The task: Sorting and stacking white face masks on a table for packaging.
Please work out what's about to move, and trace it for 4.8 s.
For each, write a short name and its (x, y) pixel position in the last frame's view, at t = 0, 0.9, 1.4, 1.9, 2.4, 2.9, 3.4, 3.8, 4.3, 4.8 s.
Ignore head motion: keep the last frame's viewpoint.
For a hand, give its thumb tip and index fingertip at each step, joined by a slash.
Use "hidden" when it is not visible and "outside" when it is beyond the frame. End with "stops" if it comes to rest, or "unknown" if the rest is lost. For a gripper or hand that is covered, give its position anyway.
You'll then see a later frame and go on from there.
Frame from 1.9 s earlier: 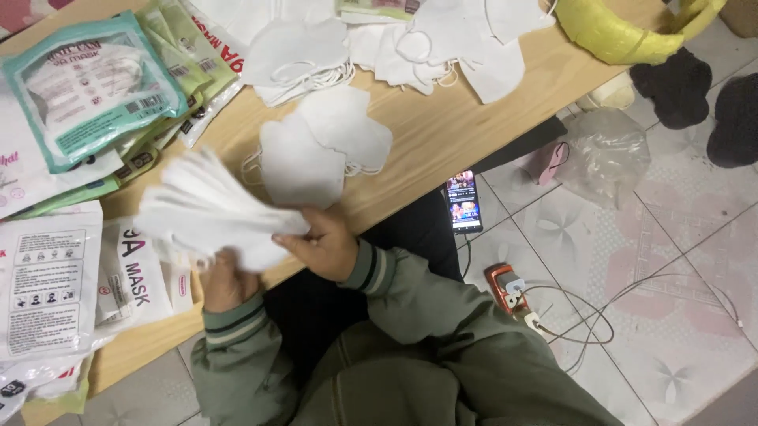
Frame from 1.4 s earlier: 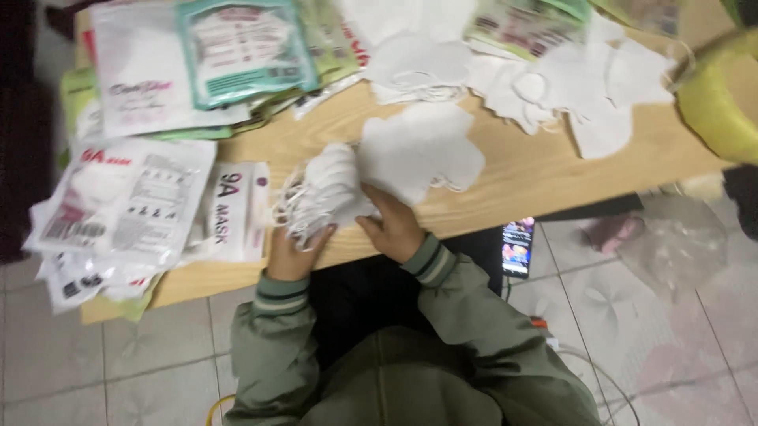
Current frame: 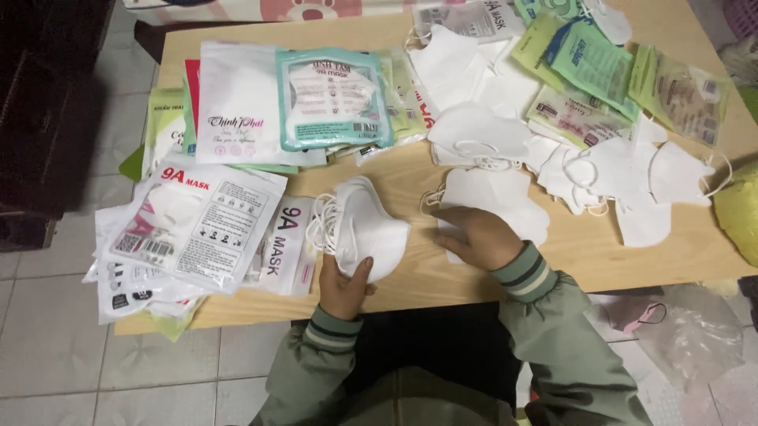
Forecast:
stack of white folded masks: (365, 227) (361, 229) (362, 225) (362, 224) (310, 223) (463, 244) (509, 220) (499, 217) (499, 218) (495, 223)
light green mask pouch with clear window: (545, 50) (545, 50) (544, 35) (523, 62) (451, 204) (427, 198) (410, 195) (387, 173) (394, 220) (376, 216)
left hand: (368, 257)/(337, 229) (365, 258)/(336, 231) (365, 253)/(345, 235) (365, 254)/(343, 231) (334, 254)/(300, 241) (391, 244)/(380, 225) (375, 207)/(361, 189) (325, 252)/(334, 241) (427, 266)/(428, 257) (395, 247)/(397, 236)
right hand: (429, 236)/(427, 211) (502, 145)/(497, 134) (518, 90)/(529, 83) (504, 109)/(490, 67) (402, 302)/(408, 251) (473, 261)/(480, 243) (515, 240)/(522, 228) (509, 244)/(517, 228) stops

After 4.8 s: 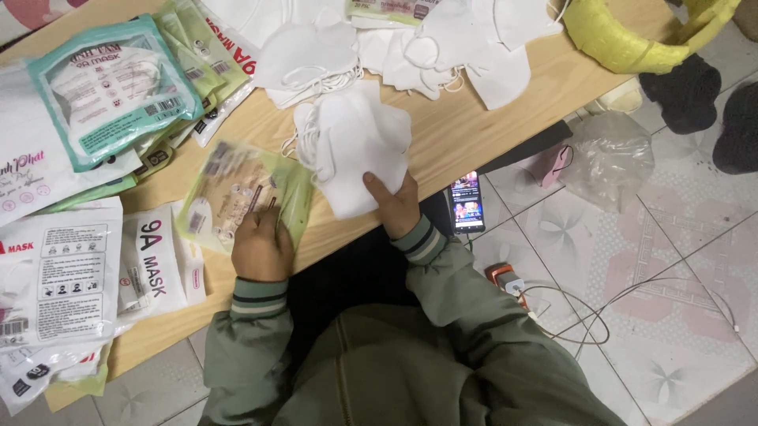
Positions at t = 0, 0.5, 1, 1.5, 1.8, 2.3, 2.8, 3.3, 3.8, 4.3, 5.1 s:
stack of white folded masks: (353, 154) (314, 217) (321, 229) (274, 212) (296, 218) (239, 234) (17, 316) (12, 272) hidden hidden hidden
light green mask pouch with clear window: (243, 199) (234, 207) (266, 202) (280, 207) (300, 211) (264, 225) (40, 302) (21, 276) (180, 225) (213, 208) (197, 208)
left hand: (279, 219)/(277, 208) (264, 216)/(259, 214) (285, 228)/(286, 216) (327, 247)/(330, 229) (250, 254)/(173, 248) (255, 259)/(238, 237) (103, 321)/(25, 377) (38, 297)/outside (101, 271)/(42, 271) (273, 230)/(228, 208) (312, 206)/(306, 190)
right hand: (368, 169)/(376, 150) (337, 212)/(332, 203) (324, 217)/(316, 207) (299, 225)/(290, 211) (286, 248)/(274, 225) (291, 262)/(270, 224) (301, 259)/(283, 240) (307, 250)/(293, 235) (344, 180)/(344, 168) (342, 188)/(348, 156) (353, 162)/(366, 123)

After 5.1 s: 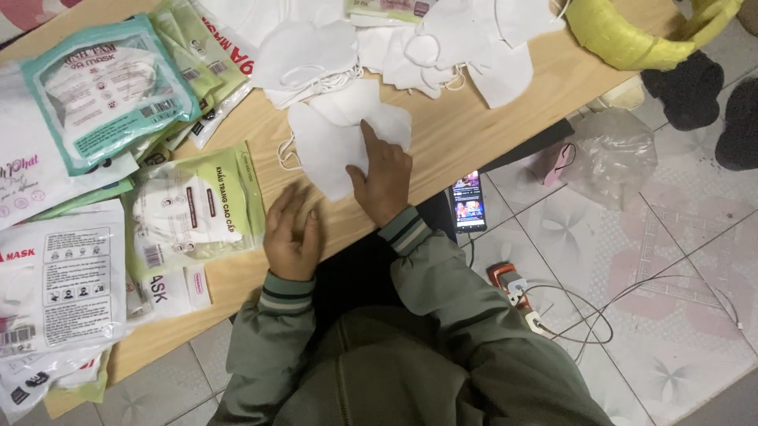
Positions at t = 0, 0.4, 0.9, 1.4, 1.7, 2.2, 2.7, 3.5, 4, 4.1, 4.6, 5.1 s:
white folded mask: (329, 154) (340, 143) (340, 201) (333, 227) (330, 222) (319, 227) (321, 224) hidden hidden hidden hidden hidden
white folded mask: hidden hidden (361, 127) (361, 127) (361, 127) (360, 132) (385, 161) (339, 224) (322, 223) (321, 221) (317, 224) (315, 225)
white folded mask: hidden hidden hidden hidden hidden hidden (332, 118) (332, 118) (332, 118) (335, 115) (320, 143) (337, 140)
left hand: (312, 209)/(305, 192) (302, 208)/(303, 197) (267, 210)/(274, 197) (300, 207)/(306, 211) (285, 203)/(299, 198) (284, 205)/(293, 199) (287, 205)/(295, 199) (297, 209)/(311, 201) (284, 203)/(297, 199) (281, 201)/(297, 196) (278, 202)/(291, 194) (275, 204)/(288, 199)
right hand: (352, 163)/(365, 124) (369, 148)/(374, 121) (376, 172)/(376, 159) (340, 183)/(339, 174) (378, 148)/(408, 110) (388, 148)/(404, 120) (416, 133)/(420, 127) (333, 191)/(338, 183) (351, 140)/(352, 123) (354, 139)/(355, 123) (347, 163)/(351, 157) (378, 134)/(387, 102)

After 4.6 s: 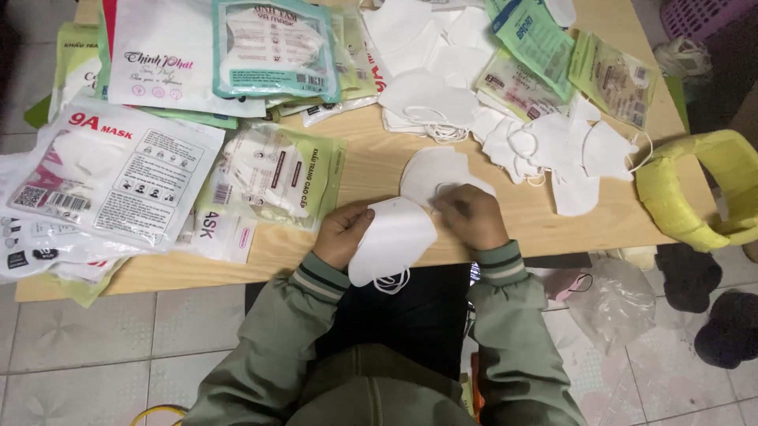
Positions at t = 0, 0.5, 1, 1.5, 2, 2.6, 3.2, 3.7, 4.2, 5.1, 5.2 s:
white folded mask: (392, 239) (392, 239) (375, 232) hidden hidden hidden hidden hidden hidden hidden hidden
white folded mask: (438, 175) (437, 179) (401, 204) (388, 209) (385, 214) (388, 215) (370, 197) (381, 212) (387, 217) hidden hidden
white folded mask: hidden hidden (446, 178) (446, 178) (446, 178) (446, 178) (446, 178) (446, 178) (446, 176) (403, 220) (400, 223)
left hand: (375, 205)/(386, 203) (374, 205)/(385, 206) (354, 199)/(364, 196) (351, 202)/(361, 197) (351, 205)/(357, 201) (346, 198)/(356, 199) (376, 223)/(380, 206) (361, 202)/(368, 196) (372, 205)/(366, 192) (336, 190)/(358, 184) (359, 204)/(357, 188)
right hand: (434, 201)/(437, 198) (461, 191)/(481, 169) (418, 221)/(420, 210) (376, 230)/(380, 215) (385, 217)/(404, 193) (403, 214)/(435, 191) (360, 248)/(361, 219) (452, 195)/(476, 170) (455, 190)/(472, 170) (420, 228)/(427, 217) (410, 234)/(417, 224)

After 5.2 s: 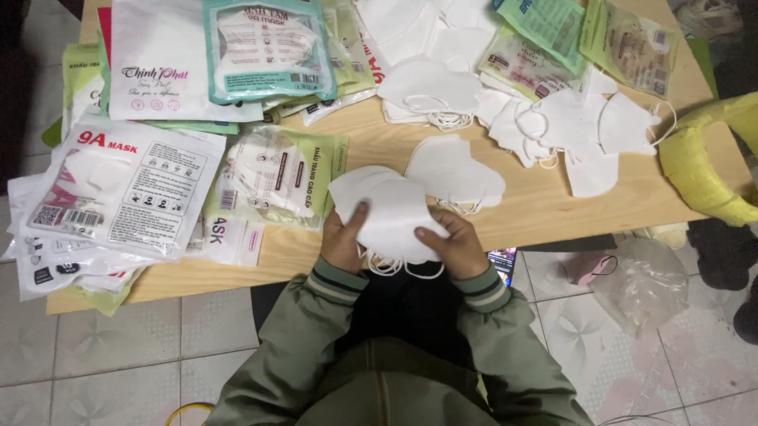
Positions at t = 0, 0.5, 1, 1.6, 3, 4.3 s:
white folded mask: (455, 170) (455, 170) (455, 170) (455, 170) (397, 210) (383, 214)
left hand: (360, 200)/(358, 184) (377, 209)/(374, 196) (346, 198)/(368, 199) (369, 204)/(369, 194) (336, 191)/(355, 177) (364, 200)/(359, 187)
right hand: (415, 228)/(421, 216) (417, 205)/(425, 197) (439, 197)/(437, 198) (428, 188)/(431, 174) (425, 211)/(432, 206) (490, 177)/(497, 177)

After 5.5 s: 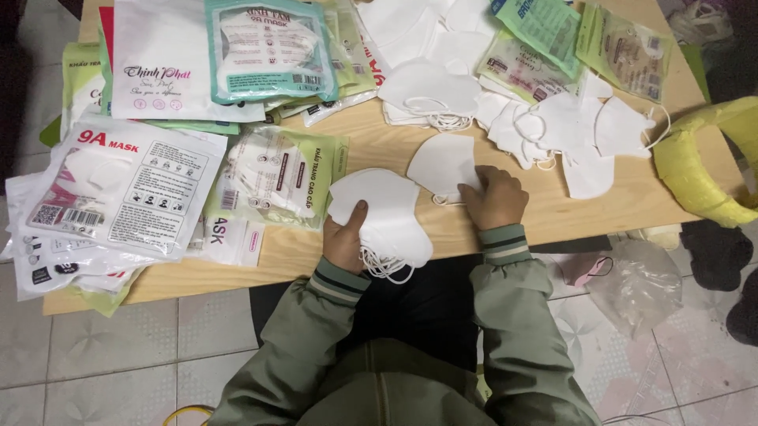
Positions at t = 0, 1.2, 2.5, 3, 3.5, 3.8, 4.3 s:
white folded mask: (444, 166) (376, 211) (380, 208) (379, 210) (379, 209) (379, 208) hidden
white folded mask: hidden (423, 86) (440, 128) (429, 130) (427, 133) (444, 158) (386, 214)
left hand: (358, 200)/(356, 186) (357, 201)/(348, 185) (357, 196)/(356, 182) (355, 195)/(353, 181) (355, 196)/(355, 182) (356, 195)/(355, 182) (370, 201)/(322, 183)
right hand: (463, 188)/(479, 172) (409, 215)/(429, 194) (467, 149)/(471, 129) (451, 141)/(469, 114) (464, 127)/(465, 121) (485, 142)/(491, 137) (412, 188)/(415, 183)

